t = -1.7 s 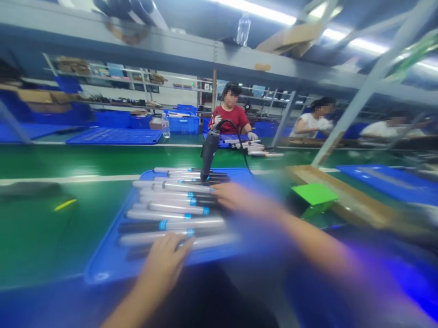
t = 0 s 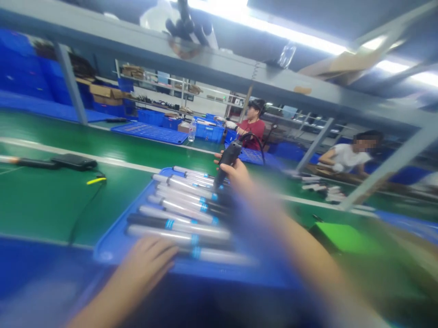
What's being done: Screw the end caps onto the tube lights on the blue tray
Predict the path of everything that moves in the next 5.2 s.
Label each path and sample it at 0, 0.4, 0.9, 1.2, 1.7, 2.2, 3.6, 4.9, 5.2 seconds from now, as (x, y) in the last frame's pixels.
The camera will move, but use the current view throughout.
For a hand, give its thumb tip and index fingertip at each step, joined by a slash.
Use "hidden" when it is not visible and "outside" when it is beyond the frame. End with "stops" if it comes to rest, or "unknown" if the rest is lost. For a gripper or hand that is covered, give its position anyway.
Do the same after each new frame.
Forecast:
dark grey electric screwdriver: (228, 162) (261, 178) (250, 196) (243, 201) (233, 202) (229, 201) (241, 200) (244, 198) (247, 201)
tube light with black handle: (198, 254) (198, 254) (231, 255) (230, 254) (226, 255) (228, 256) (228, 264) (228, 264) hidden
left hand: (169, 254)/(179, 250) (176, 254)/(178, 242) (208, 258)/(209, 245) (206, 260)/(210, 250) (210, 261)/(214, 252) (210, 259)/(213, 251) (212, 268)/(212, 245) (213, 264)/(213, 244) (219, 250)/(215, 253)
right hand: (221, 164)/(223, 154) (252, 179)/(258, 173) (236, 200)/(246, 189) (229, 207)/(238, 200) (222, 210)/(228, 212) (219, 207)/(225, 211) (229, 208)/(234, 206) (232, 202)/(236, 202) (231, 208)/(236, 206)

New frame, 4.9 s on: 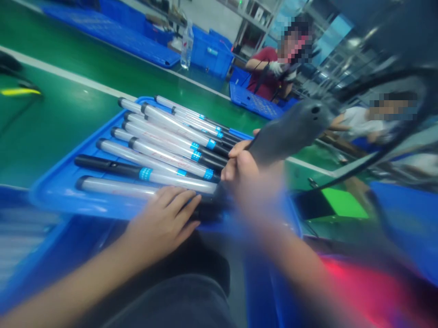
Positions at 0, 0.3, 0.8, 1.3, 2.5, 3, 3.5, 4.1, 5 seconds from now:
dark grey electric screwdriver: (279, 140) (286, 145) (304, 135) (296, 141) (340, 147) (318, 168) (313, 151) (337, 113) (300, 138)
tube light with black handle: (216, 217) hidden hidden hidden (204, 104) (201, 111) (234, 116) (234, 116) hidden
tube light with black handle: (156, 194) (156, 193) (153, 198) (158, 193) (129, 71) (170, 97) (202, 99) stops
tube light with black handle: (152, 175) (152, 175) (152, 175) (152, 175) (152, 175) (159, 180) (166, 184) (212, 202) (224, 204)
left hand: (199, 217)/(199, 197) (207, 204)/(201, 206) (190, 225)/(198, 201) (193, 225)/(198, 207) (157, 101)/(161, 96) (184, 106)/(187, 103) (130, 173)/(122, 167) (197, 205)/(200, 197) (192, 207)/(199, 200)
right hand: (237, 152)/(243, 153) (236, 159)/(244, 157) (255, 147)/(269, 143) (256, 145)/(272, 144) (308, 137)/(306, 146) (280, 156)/(280, 162) (278, 150)/(293, 149) (279, 131)/(304, 127) (248, 157)/(257, 152)

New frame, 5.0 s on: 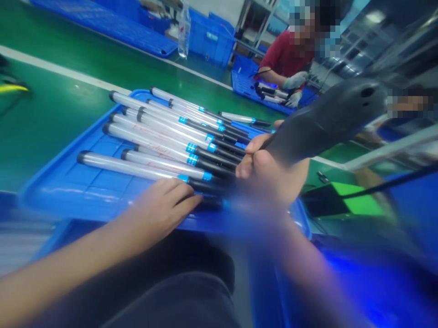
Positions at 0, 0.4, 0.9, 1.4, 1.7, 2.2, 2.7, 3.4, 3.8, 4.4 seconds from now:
dark grey electric screwdriver: (315, 129) (320, 121) (275, 127) (255, 123) (291, 128) (326, 132) (293, 122) (274, 125) (271, 125) (334, 129)
tube light with black handle: (226, 204) (225, 203) (216, 202) (218, 203) (220, 204) (224, 206) stops
tube light with black handle: (157, 173) (157, 173) (157, 173) (157, 173) (157, 173) (158, 176) (147, 190) (145, 191) (146, 190) (152, 191)
left hand: (192, 207)/(200, 199) (195, 208)/(199, 195) (195, 209)/(202, 202) (195, 210)/(202, 204) (204, 211)/(204, 200) (189, 195)/(192, 181) (184, 206)/(192, 203) (190, 207)/(196, 201) (189, 205)/(196, 201) (190, 210)/(200, 183)
right hand: (251, 153)/(261, 148) (246, 152)/(263, 142) (215, 156)/(231, 147) (197, 146)/(214, 155) (228, 149)/(233, 151) (272, 148)/(278, 141) (238, 141)/(248, 141) (226, 140)/(232, 148) (224, 140)/(227, 148) (276, 140)/(287, 140)

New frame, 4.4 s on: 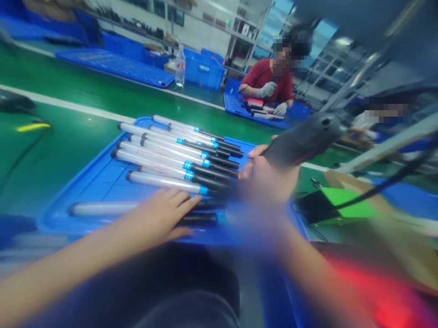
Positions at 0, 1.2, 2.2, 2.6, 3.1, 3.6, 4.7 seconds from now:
dark grey electric screwdriver: (298, 146) (325, 156) (320, 157) (311, 149) (290, 141) (273, 146) (272, 147)
tube light with black handle: (222, 217) (203, 123) (240, 138) (240, 138) (240, 138) hidden hidden
tube light with black handle: (154, 208) (168, 111) (211, 125) (211, 125) (211, 125) (211, 125) hidden
tube light with black handle: (186, 187) (186, 187) (182, 187) (180, 187) (178, 196) (176, 198) (176, 199)
tube light with black handle: hidden hidden hidden (166, 173) (178, 187) stops
left hand: (191, 225)/(199, 198) (190, 115)/(187, 117) unknown
right hand: (255, 157)/(266, 155) (293, 150)/(291, 155) (289, 155)/(323, 146) (279, 153)/(295, 153) (254, 151)/(266, 148) (242, 153)/(245, 154) (241, 152)/(246, 159)

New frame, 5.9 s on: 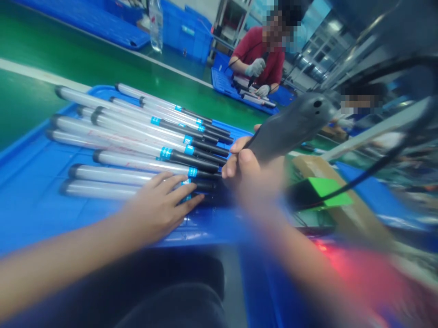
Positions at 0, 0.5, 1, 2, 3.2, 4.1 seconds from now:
dark grey electric screwdriver: (282, 133) (280, 133) (308, 129) (304, 149) (283, 177) (296, 143)
tube light with black handle: (151, 194) (151, 194) (151, 194) (151, 200) (152, 94) (204, 109)
tube light with black handle: (153, 181) (153, 181) (156, 182) (157, 183) (150, 86) (201, 99)
tube light with black handle: (170, 168) (170, 168) (170, 168) (170, 168) (170, 168) (141, 193)
left hand: (185, 207)/(201, 198) (183, 205)/(201, 197) (194, 204)/(201, 194) (182, 209)/(182, 197) (181, 93)/(171, 95) (141, 201)/(152, 189)
right hand: (238, 152)/(246, 147) (235, 148)/(240, 156) (251, 143)/(256, 143) (261, 157)/(269, 152) (245, 168)/(247, 172) (255, 149)/(271, 147)

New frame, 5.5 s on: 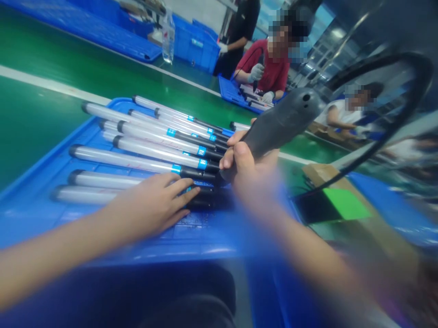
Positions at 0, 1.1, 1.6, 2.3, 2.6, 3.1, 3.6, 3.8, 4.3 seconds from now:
dark grey electric screwdriver: (275, 129) (297, 125) (292, 134) (290, 145) (294, 147) (293, 139) (295, 151) (285, 150) (308, 141)
tube light with black handle: (140, 198) (143, 197) (143, 196) (146, 196) (146, 196) (146, 196) (149, 196) (152, 193) (155, 195)
tube light with black handle: (145, 185) (145, 185) (150, 184) (153, 183) (153, 183) (155, 183) (157, 184) (160, 182) (161, 183)
left hand: (188, 209)/(198, 190) (190, 208)/(199, 189) (190, 207)/(202, 188) (192, 206)/(204, 186) (193, 206)/(204, 186) (192, 206)/(202, 185) (208, 203)/(208, 197) (206, 206)/(205, 202) (194, 207)/(193, 193)
right hand: (235, 141)/(239, 147) (251, 142)/(264, 136) (236, 153)/(236, 158) (238, 168)/(253, 141) (238, 172)/(256, 142) (247, 155)/(259, 138) (244, 163)/(246, 163) (245, 159)/(246, 162) (263, 151)/(262, 155)

